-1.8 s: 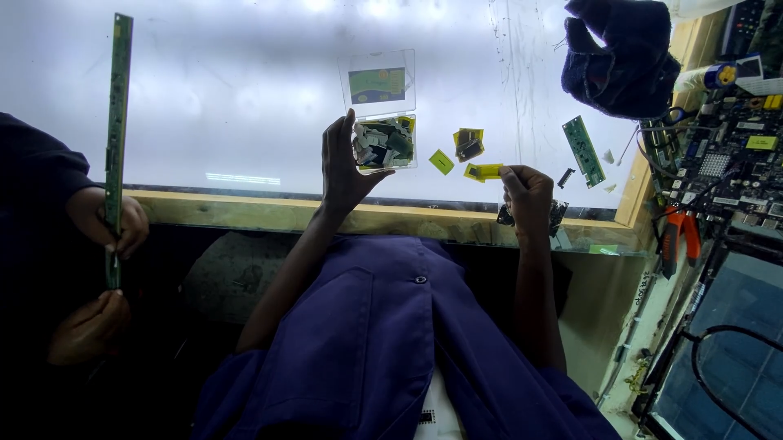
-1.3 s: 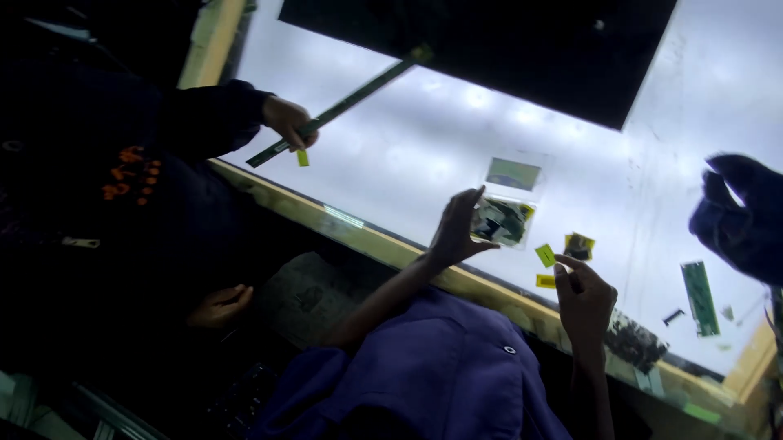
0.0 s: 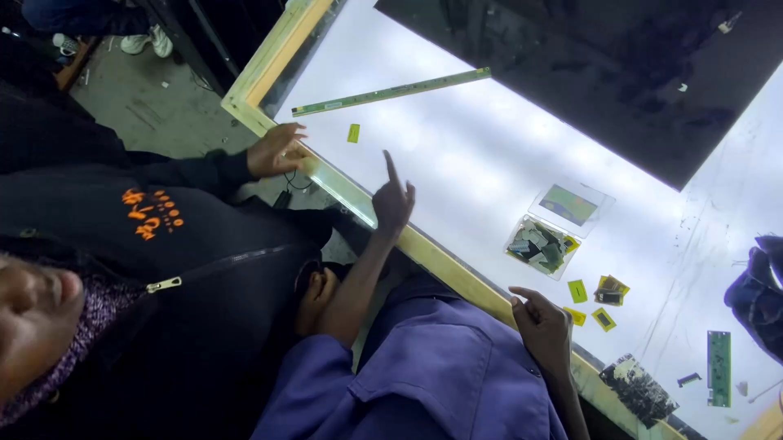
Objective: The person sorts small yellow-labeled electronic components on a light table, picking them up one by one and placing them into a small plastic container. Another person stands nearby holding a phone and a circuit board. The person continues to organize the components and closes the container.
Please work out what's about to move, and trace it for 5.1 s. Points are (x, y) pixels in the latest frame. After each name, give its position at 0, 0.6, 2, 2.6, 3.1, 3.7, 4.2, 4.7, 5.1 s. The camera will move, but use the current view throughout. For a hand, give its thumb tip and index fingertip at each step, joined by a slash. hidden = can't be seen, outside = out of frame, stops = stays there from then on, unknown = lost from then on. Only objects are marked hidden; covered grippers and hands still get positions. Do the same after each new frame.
dark square film piece: hidden hidden (569, 244) (542, 247) (539, 248) (615, 239) stops
small gray film piece: hidden hidden hidden hidden hidden hidden hidden (553, 241) (612, 232)
left hand: (403, 180)/(384, 153) (485, 255)/(505, 197) (510, 262)/(515, 204) stops
right hand: (515, 301)/(510, 293) (538, 293)/(558, 265) (581, 260)/(580, 259) (561, 251)/(567, 246) (552, 258)/(552, 252) (628, 251)/(628, 251) (528, 255)/(530, 243) (561, 247)/(561, 240) (629, 248)/(629, 246)

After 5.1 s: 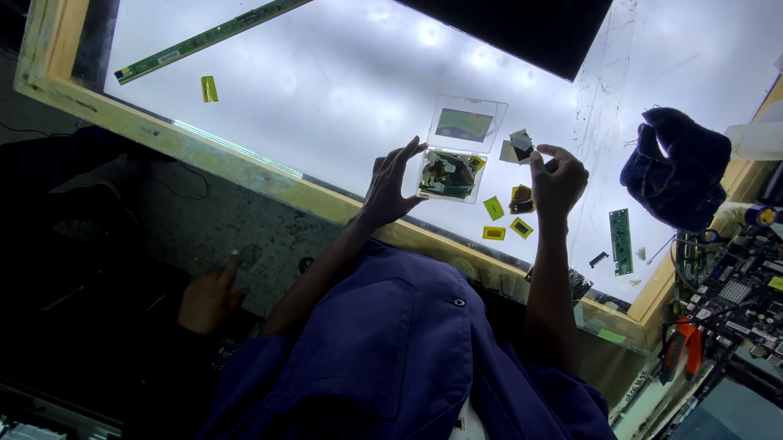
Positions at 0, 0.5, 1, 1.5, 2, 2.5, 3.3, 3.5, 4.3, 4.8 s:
clear plastic container with hinged lid: (453, 165) (454, 162) (438, 143) (436, 142) (437, 141) (443, 148) stops
yellow-green film chip: (494, 208) (482, 202) (467, 195) (468, 207) stops
left hand: (428, 196)/(416, 136) (431, 194)/(417, 135) (423, 181)/(402, 130) (421, 178)/(400, 129) (421, 177)/(401, 128) (422, 181)/(403, 131) (421, 183)/(402, 132) (425, 190)/(403, 143) (426, 211)/(424, 196) (416, 207)/(415, 202)
right hand: (538, 153)/(538, 150) (444, 189)/(442, 188) (480, 194)/(475, 196) (477, 207)/(475, 207) (482, 199)/(477, 195) (460, 173)/(456, 167) (456, 174)/(456, 170) (464, 179)/(467, 176) (434, 214)/(433, 206) (462, 192)/(457, 186)

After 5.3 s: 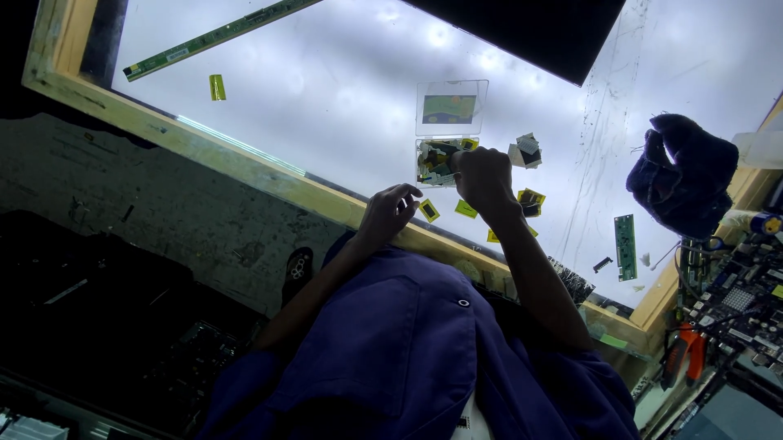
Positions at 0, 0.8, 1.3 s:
right hand: (459, 176)/(455, 167) (470, 220)/(468, 215) (458, 219)/(457, 220)

